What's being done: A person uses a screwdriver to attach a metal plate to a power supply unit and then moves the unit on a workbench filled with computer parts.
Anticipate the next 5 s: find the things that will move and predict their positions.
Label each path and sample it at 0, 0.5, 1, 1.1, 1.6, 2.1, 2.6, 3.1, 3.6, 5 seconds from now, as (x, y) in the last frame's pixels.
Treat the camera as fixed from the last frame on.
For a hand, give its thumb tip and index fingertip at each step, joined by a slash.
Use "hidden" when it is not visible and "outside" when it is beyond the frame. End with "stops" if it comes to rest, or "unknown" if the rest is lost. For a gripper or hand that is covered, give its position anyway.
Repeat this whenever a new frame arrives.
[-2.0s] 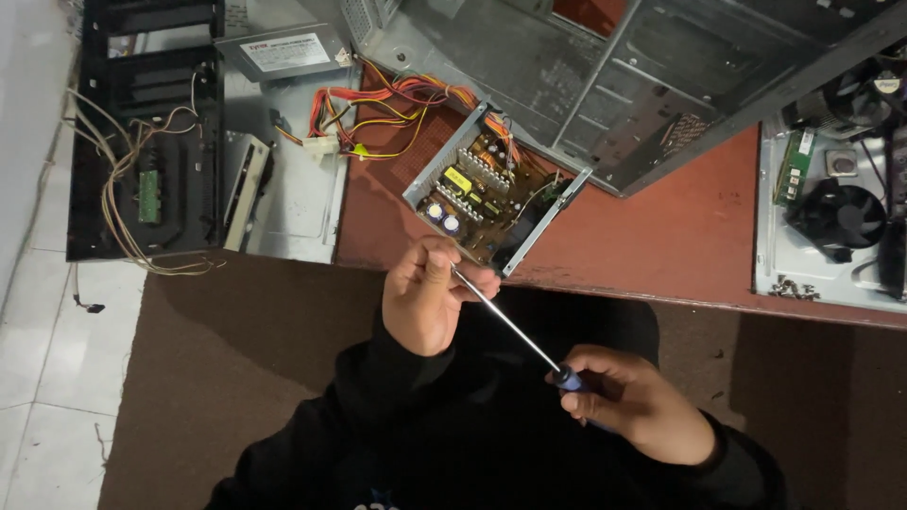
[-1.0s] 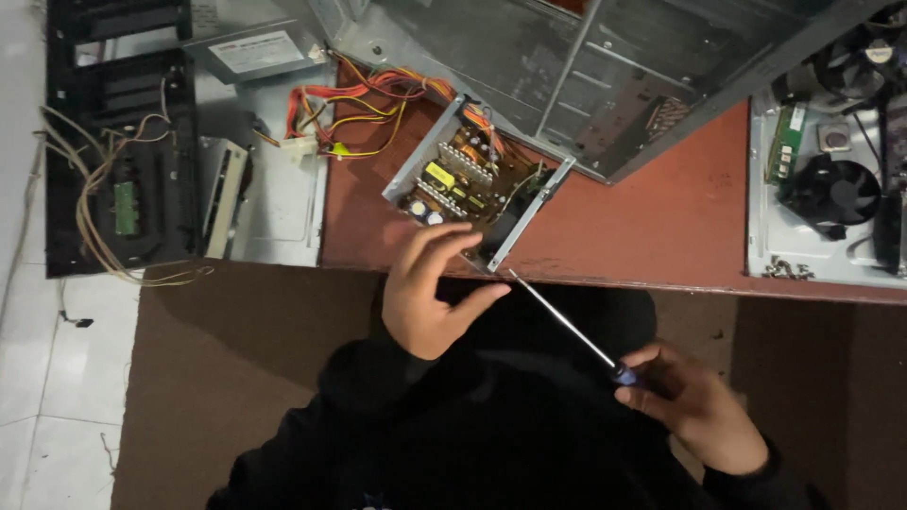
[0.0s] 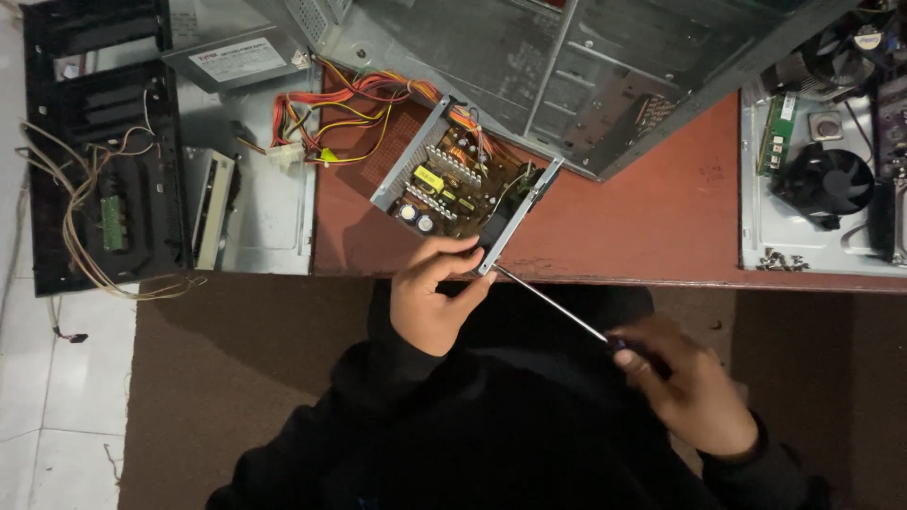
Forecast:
blue-handled screwdriver: (595, 333) (594, 335) (594, 334) (595, 328) (589, 338) (591, 332) (594, 327) (594, 330) (596, 320) (693, 216)
power supply unit with colored wires: (465, 184) (464, 186) (466, 183) (465, 183) (463, 183) (461, 184) (464, 185) (462, 185) (462, 187) (442, 217)
left hand: (491, 277)/(479, 260) (490, 278)/(473, 271) (491, 276)/(473, 267) (491, 276)/(473, 269) (491, 275)/(474, 263) (488, 278)/(473, 263) (487, 279)/(471, 269) (486, 279)/(465, 274) (484, 277)/(468, 270) outside
right hand: (618, 370)/(621, 338) (606, 374)/(626, 354) (608, 366)/(623, 358) (623, 346)/(620, 356) (601, 371)/(619, 357) (598, 376)/(626, 352) (596, 375)/(640, 347) (598, 373)/(628, 328) (622, 351)/(651, 341) (686, 223)/(714, 238)

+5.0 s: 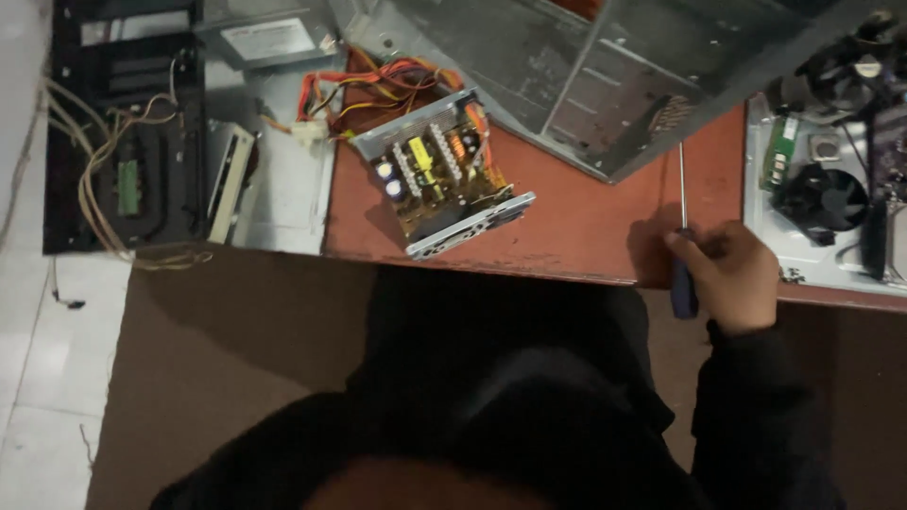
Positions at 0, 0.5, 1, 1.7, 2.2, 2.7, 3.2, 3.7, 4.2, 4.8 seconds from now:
blue-handled screwdriver: (685, 234) (702, 209) (700, 212) (699, 229) (708, 232) (729, 217) stops
power supply unit with colored wires: (441, 174) (441, 174) (441, 174) (441, 174) (441, 174) (441, 174) (441, 174) (441, 174) (439, 212) (432, 197)
gray metal power supply cover: (266, 40) (266, 40) (266, 40) (310, 64) outside (410, 226) (461, 201) (441, 208) (436, 190) (432, 182)
right hand: (677, 239)/(702, 255) (688, 205)/(716, 211) (690, 201)/(715, 212) (690, 225)/(714, 234) (702, 232)/(727, 240) (605, 287)/(584, 222) (516, 207)/(521, 139) (462, 197)/(483, 155) (474, 167)/(485, 143) (470, 152)/(506, 133)

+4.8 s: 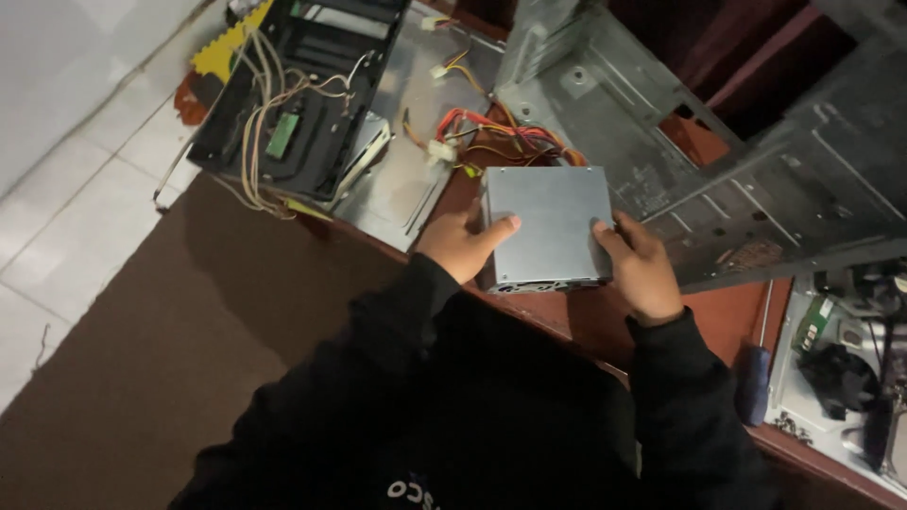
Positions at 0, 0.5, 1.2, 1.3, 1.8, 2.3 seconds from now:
power supply unit with colored wires: (544, 238) (551, 230) (566, 230) (568, 232) (549, 238) (540, 248)
left hand: (521, 223)/(481, 213) (519, 221)/(478, 211) (522, 217)/(481, 202) (524, 216)/(475, 190) (521, 213)/(489, 160) (521, 217)/(489, 160)
right hand: (594, 216)/(613, 213) (594, 216)/(606, 210) (595, 218)/(610, 213) (593, 216)/(612, 212) (592, 211)/(591, 214) (593, 219)/(589, 212)

